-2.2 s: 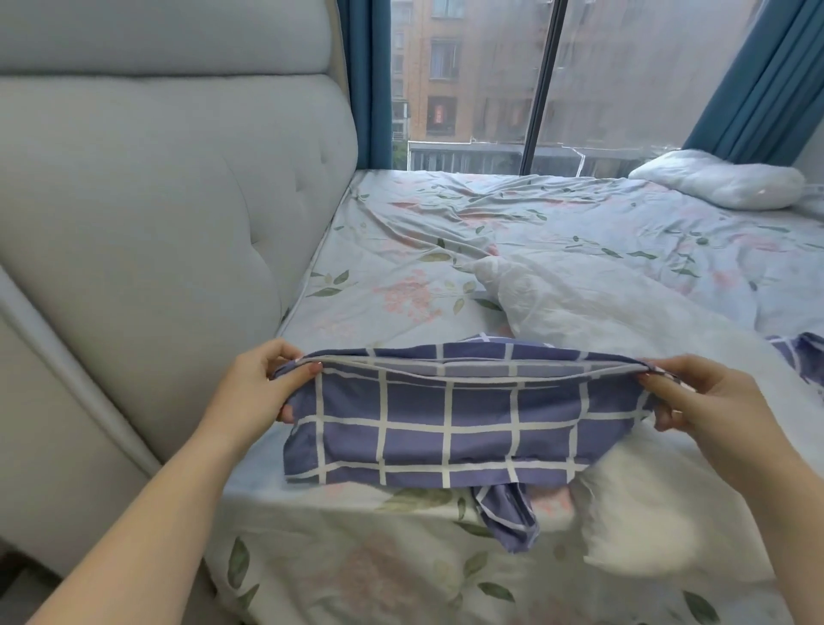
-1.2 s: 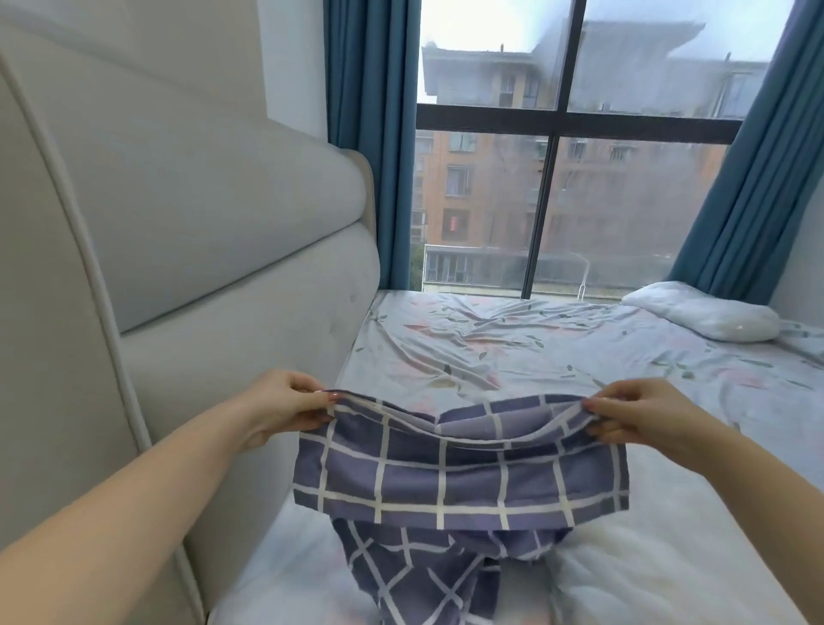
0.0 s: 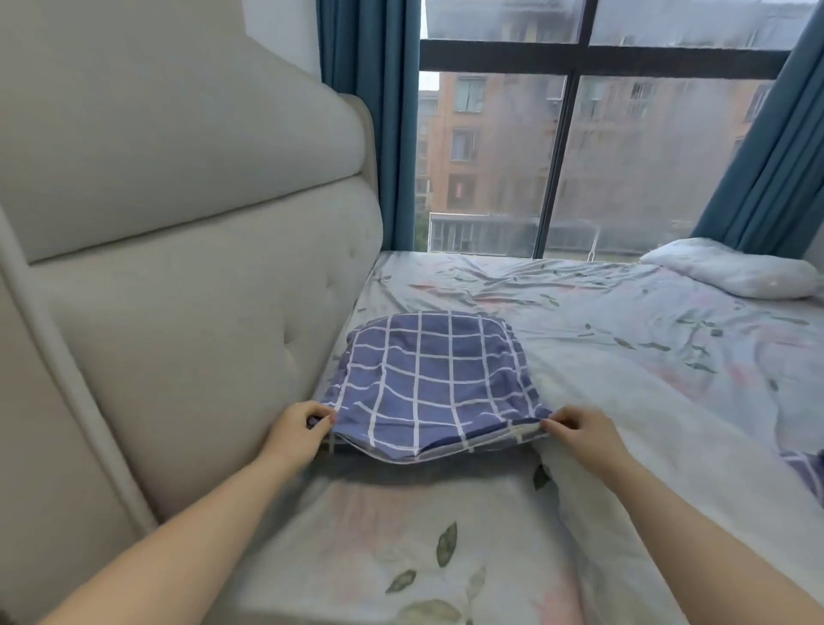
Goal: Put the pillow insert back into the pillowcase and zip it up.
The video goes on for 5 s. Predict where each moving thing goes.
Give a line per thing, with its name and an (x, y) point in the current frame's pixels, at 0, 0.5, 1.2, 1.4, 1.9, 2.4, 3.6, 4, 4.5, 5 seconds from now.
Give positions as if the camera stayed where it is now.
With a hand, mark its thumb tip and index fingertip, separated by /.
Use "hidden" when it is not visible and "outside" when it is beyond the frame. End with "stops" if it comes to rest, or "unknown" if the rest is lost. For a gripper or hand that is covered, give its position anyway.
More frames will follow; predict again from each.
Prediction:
purple checked pillowcase: (433, 380) (435, 436) (438, 470) stops
white pillow insert: (669, 477) (669, 477) (659, 536) (667, 525) (671, 555) (602, 601) outside (568, 611) outside hidden
left hand: (333, 420)/(335, 422) (320, 483)/(324, 467) (373, 488)/(376, 488) (387, 490)/(389, 493) (398, 472)/(412, 477) (499, 535)/(488, 505) (436, 448)/(484, 497) (470, 478)/(460, 480) unknown
right hand: (542, 426)/(545, 432) (552, 489)/(554, 475) (621, 466)/(653, 511) (714, 446)/(708, 497) (766, 436)/(738, 489) (566, 463)/(574, 491) outside/(741, 511) (617, 500)/(605, 519) (695, 386)/(642, 403) (704, 489)/(641, 530)

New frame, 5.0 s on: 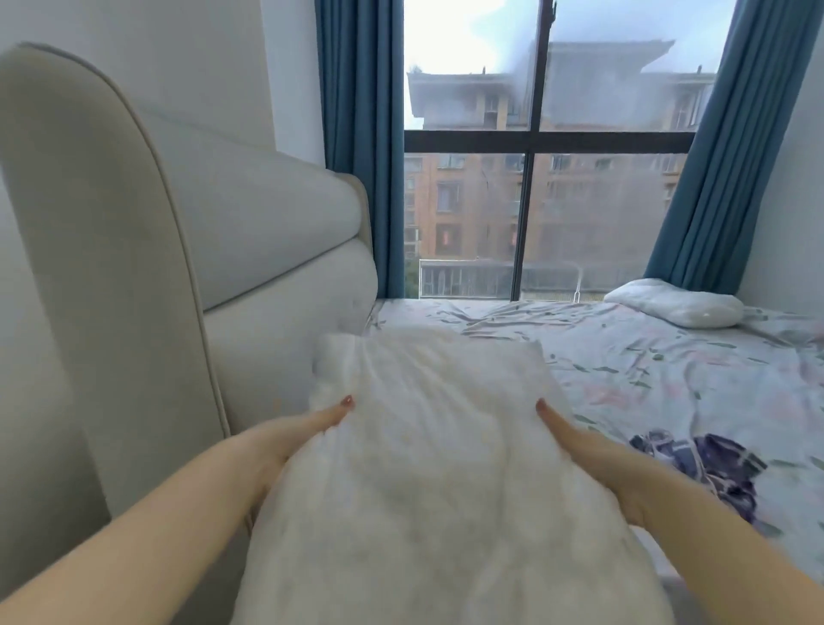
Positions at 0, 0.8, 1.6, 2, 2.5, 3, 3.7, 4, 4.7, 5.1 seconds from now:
purple checked pillowcase: (421, 419) (421, 419) (421, 419) (421, 419) (399, 414) stops
white pillow insert: (448, 496) (424, 567) (417, 526) stops
left hand: (352, 422)/(352, 437) (365, 460)/(339, 486) (383, 434)/(380, 446) (382, 432)/(380, 441) (345, 454)/(339, 464) (339, 448)/(341, 451) (357, 427)/(362, 419) (382, 439)/(365, 419) (380, 427)/(376, 429) (382, 434)/(380, 421)
right hand: (533, 403)/(522, 438) (401, 453)/(410, 471) (408, 448)/(414, 473) (430, 437)/(439, 463) (420, 440)/(437, 471) (421, 442)/(438, 472) (421, 443)/(431, 476) (423, 450)/(414, 472) stops

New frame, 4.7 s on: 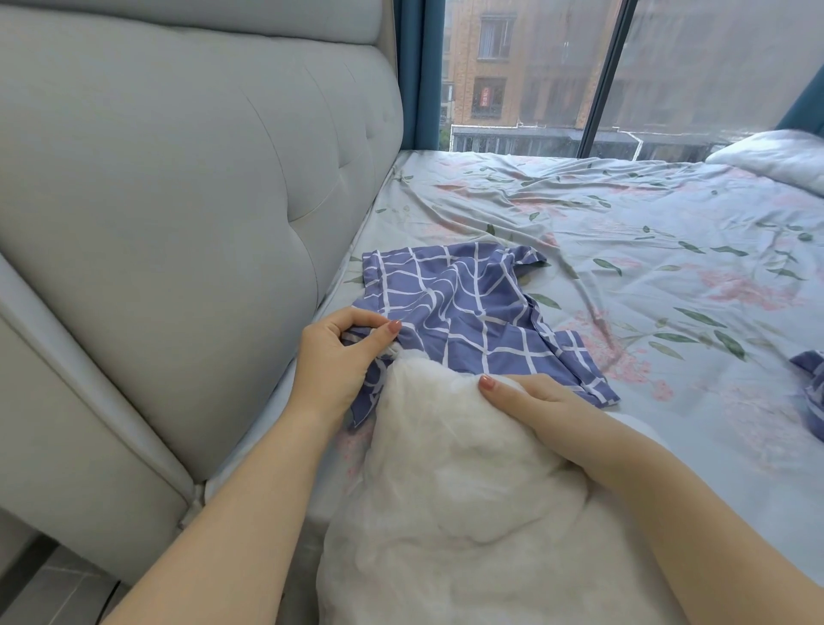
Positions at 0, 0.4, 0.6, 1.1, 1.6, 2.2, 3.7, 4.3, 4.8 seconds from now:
purple checked pillowcase: (461, 311) (460, 311) (460, 311) (463, 311) (478, 314) (463, 300) (454, 319) (469, 318) (449, 314)
white pillow insert: (479, 509) (477, 511) (478, 512) (480, 511) (476, 517) (487, 503) (496, 512) (510, 505) (511, 497)
left hand: (401, 323)/(394, 326) (403, 334)/(400, 311) (400, 329)/(397, 324) (406, 329)/(408, 334) (440, 333)/(443, 333) (433, 333)/(443, 323) (458, 374)/(454, 388) (430, 367)/(434, 358) (395, 343)/(407, 332)
right hand: (481, 375)/(455, 408) (482, 372)/(457, 409) (482, 373)/(459, 410) (483, 369)/(460, 411) (466, 383)/(442, 349) (511, 340)/(519, 290) unknown

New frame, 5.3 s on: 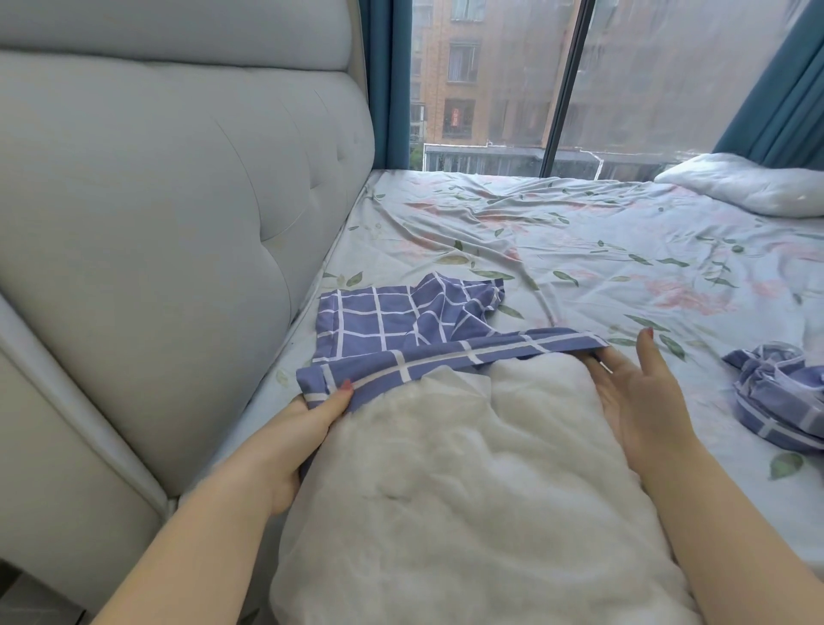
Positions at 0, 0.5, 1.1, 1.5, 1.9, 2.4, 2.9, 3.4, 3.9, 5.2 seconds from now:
purple checked pillowcase: (415, 332) (423, 330) (407, 337) (409, 338) (409, 340) (419, 344) (426, 354) (411, 352) (415, 354) (432, 364)
white pillow insert: (474, 503) (468, 501) (462, 503) (460, 509) (461, 513) (467, 522) (467, 541) (460, 542) (464, 545) (469, 543)
left hand: (356, 374)/(364, 381) (380, 357)/(384, 333) (533, 368)/(535, 376) (537, 390)/(534, 373) (518, 411)/(514, 370) (501, 405)/(528, 381) (527, 469)/(538, 438) (536, 433)/(531, 373) (538, 444)/(532, 386) (463, 380)/(461, 417)
right hand: (633, 326)/(560, 330) (614, 332)/(550, 337) (598, 329)/(531, 326) (579, 327)/(517, 329) (606, 328)/(520, 338) (595, 382)/(506, 421) (627, 376)/(517, 374) (612, 379)/(508, 395) (633, 381)/(516, 405) (607, 389)/(588, 396)

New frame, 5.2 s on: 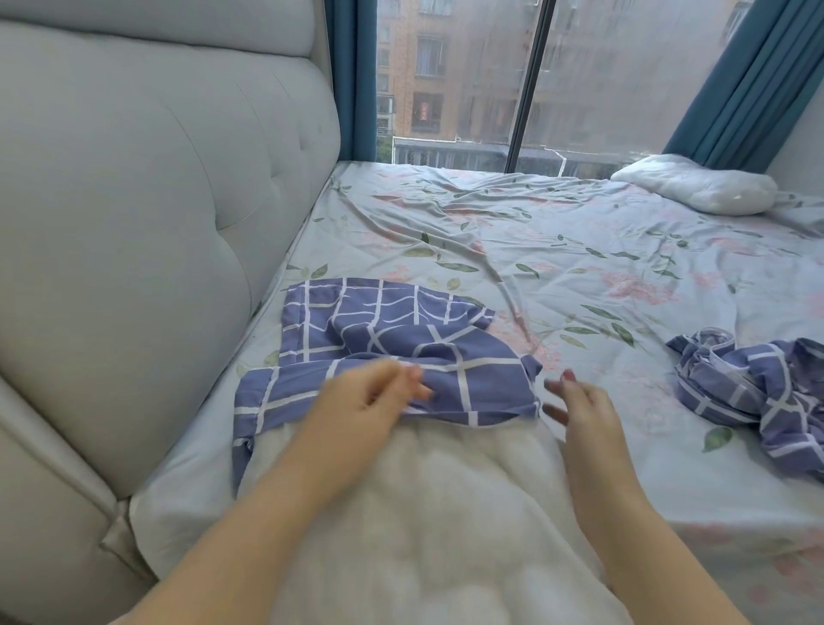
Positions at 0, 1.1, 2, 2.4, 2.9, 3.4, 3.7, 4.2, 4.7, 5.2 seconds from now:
purple checked pillowcase: (393, 350) (405, 324) (394, 319) (406, 328) (414, 325) (415, 328) (410, 331) (402, 338) (402, 347) (399, 345)
white pillow insert: (427, 522) (408, 473) (399, 475) (406, 478) (384, 488) (393, 485) (397, 485) (402, 490) (406, 494) (411, 496)
left hand: (423, 365)/(421, 402) (327, 344)/(317, 363) (288, 337)/(306, 348) (300, 339)/(323, 342) (327, 325)/(347, 339) (328, 331)/(354, 331) (311, 341)/(319, 375) (292, 306)/(305, 349) (332, 364)/(328, 386) (342, 347)/(330, 382)
right hand: (560, 372)/(543, 380) (529, 348)/(521, 365) (444, 363)/(446, 369) (453, 364)/(478, 383) (365, 356)/(376, 377) (334, 397)/(341, 353) (356, 385)/(345, 364) (357, 380)/(327, 375) (379, 361)/(353, 357) (388, 368)/(416, 423)

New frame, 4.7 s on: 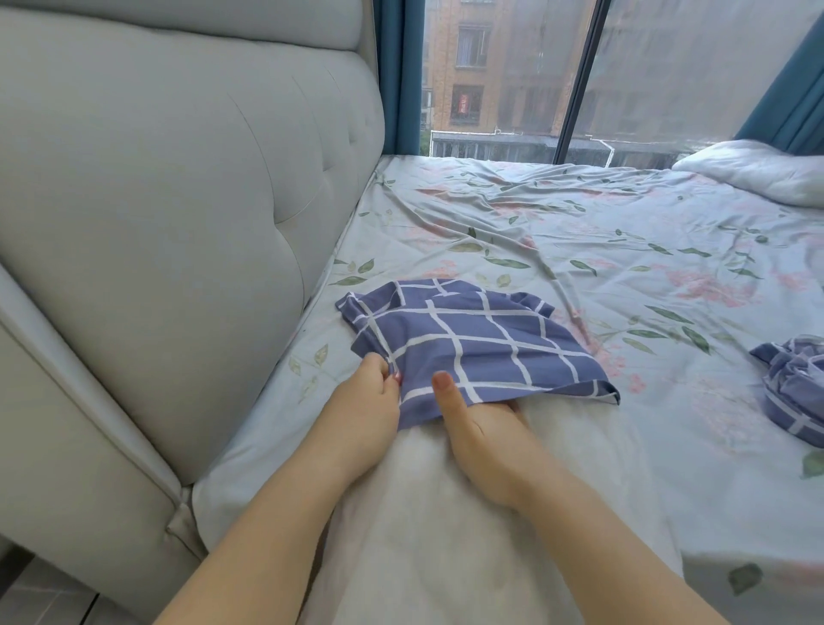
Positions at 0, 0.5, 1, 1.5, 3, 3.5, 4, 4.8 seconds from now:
purple checked pillowcase: (463, 348) (459, 345) (458, 349) (437, 330) (446, 323) (436, 335) (428, 346) (442, 326)
white pillow insert: (476, 509) (472, 507) (482, 504) (474, 497) (499, 506) (487, 511) (478, 516) (481, 493)
left hand: (389, 363)/(385, 386) (400, 346)/(383, 380) (428, 358)/(407, 378) (379, 351)/(317, 338) (532, 335)/(548, 329) unknown
right hand: (447, 363)/(412, 357) (452, 371)/(481, 430) (586, 358)/(573, 366) (598, 341)/(550, 363) (574, 325)/(495, 329) unknown

